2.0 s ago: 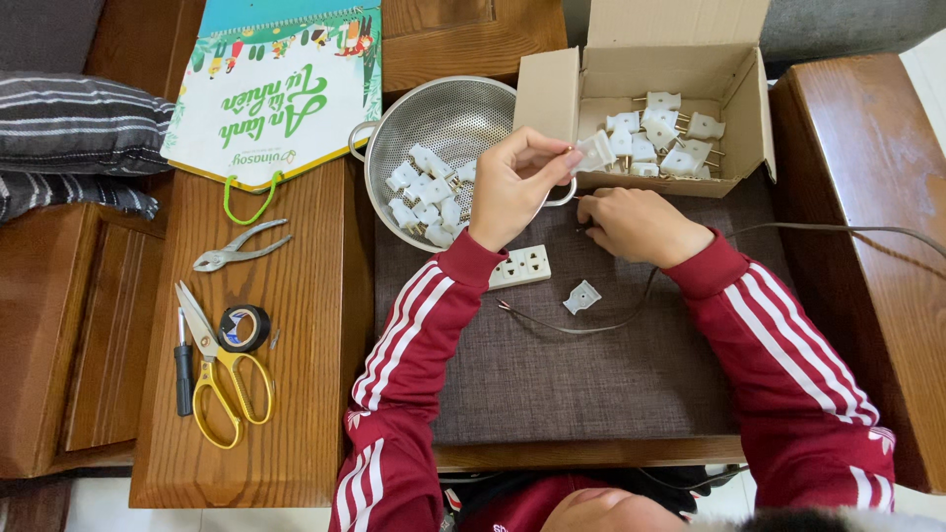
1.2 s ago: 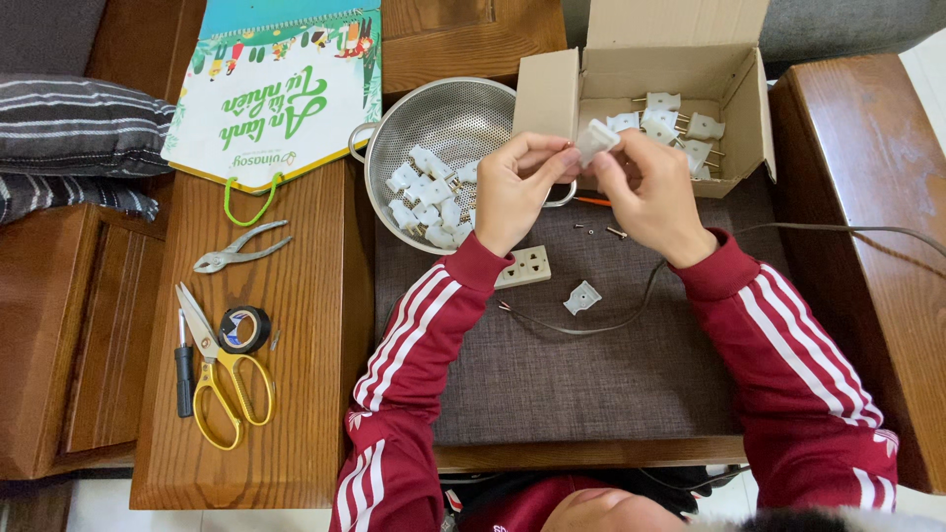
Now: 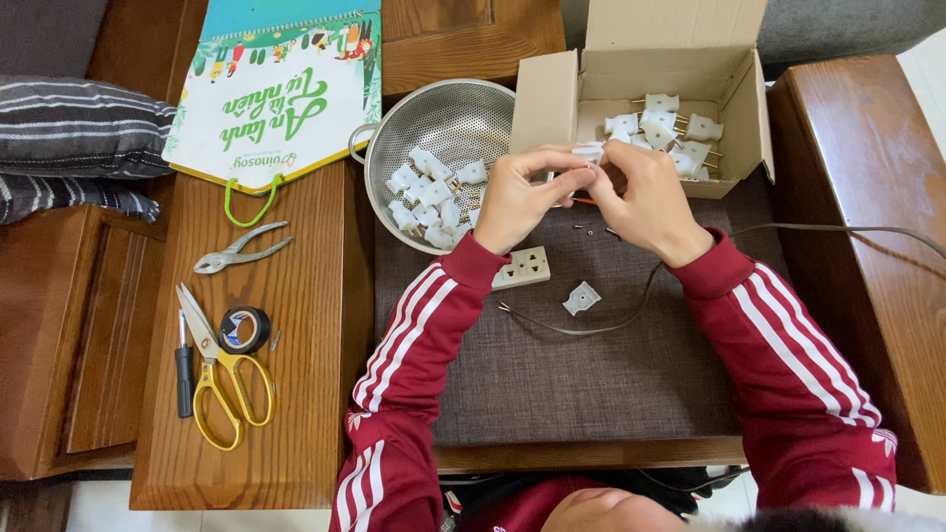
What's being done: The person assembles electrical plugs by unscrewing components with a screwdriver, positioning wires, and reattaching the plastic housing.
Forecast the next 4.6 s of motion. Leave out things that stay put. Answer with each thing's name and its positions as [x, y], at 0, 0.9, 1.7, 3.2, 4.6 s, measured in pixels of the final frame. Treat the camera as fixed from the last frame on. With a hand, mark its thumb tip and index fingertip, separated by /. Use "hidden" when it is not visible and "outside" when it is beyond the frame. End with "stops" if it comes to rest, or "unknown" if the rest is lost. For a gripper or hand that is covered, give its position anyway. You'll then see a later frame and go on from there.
left hand: [591, 175]/[590, 158] [580, 152]/[579, 148] [585, 158]/[584, 143] [572, 147]/[567, 137] [562, 142]/[560, 122]
right hand: [590, 170]/[599, 179] [587, 162]/[585, 162] [595, 153]/[595, 152] [591, 156]/[583, 135] [626, 236]/[632, 228]

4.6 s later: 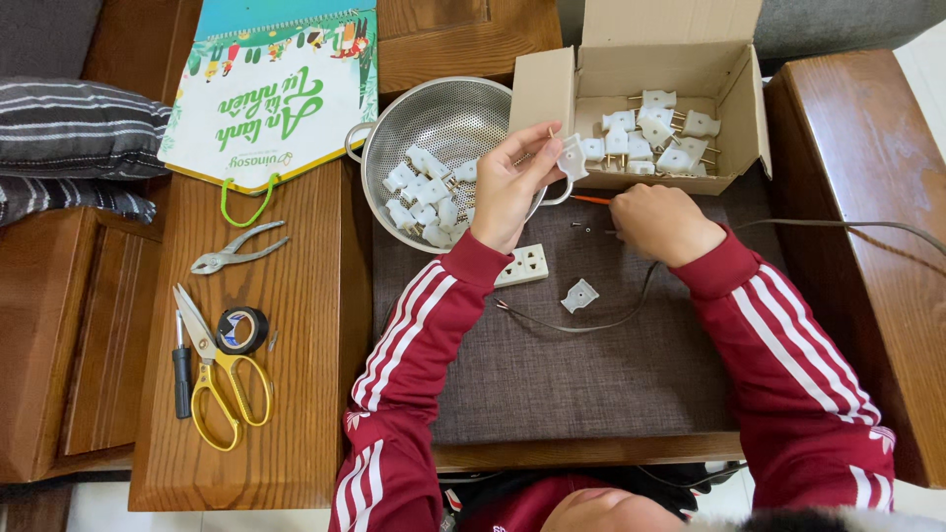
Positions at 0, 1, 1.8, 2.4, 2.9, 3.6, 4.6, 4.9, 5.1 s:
white plug housing half: [571, 157] [586, 168] [584, 170] [583, 176] [582, 173] stops
metal plug pin: [551, 132] hidden hidden hidden [575, 142] hidden [568, 144] hidden hidden
metal plug pin: [612, 232] hidden [587, 140] stops
left hand: [559, 138]/[557, 117] [582, 157]/[579, 136] [576, 153]/[575, 133] [575, 151]/[572, 130] [573, 148]/[573, 128] [575, 151]/[576, 132] [574, 151]/[565, 134] [572, 150]/[574, 137] [570, 151]/[574, 134]
right hand: [625, 232]/[631, 225] [592, 153]/[597, 141] [587, 150]/[588, 135] [584, 153]/[577, 144] [589, 155]/[582, 146] [588, 152]/[580, 143] stops

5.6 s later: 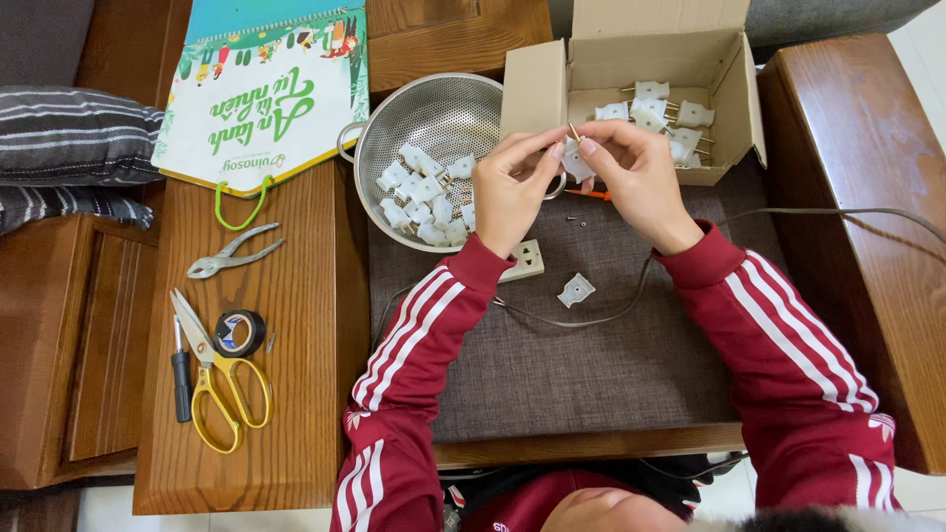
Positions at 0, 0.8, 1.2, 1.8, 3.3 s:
white plug housing half: [576, 163] [576, 165] [598, 184] [622, 252] [615, 258]
metal plug pin: [573, 132] [575, 137] [594, 157] hidden hidden
left hand: [558, 146]/[561, 124] [568, 156]/[567, 131] [586, 172]/[583, 150] [609, 245]/[611, 235] [609, 249]/[610, 240]
right hand: [582, 142]/[572, 129] [586, 147]/[576, 140] [596, 164]/[586, 157] [624, 240]/[613, 229] [629, 265]/[626, 262]

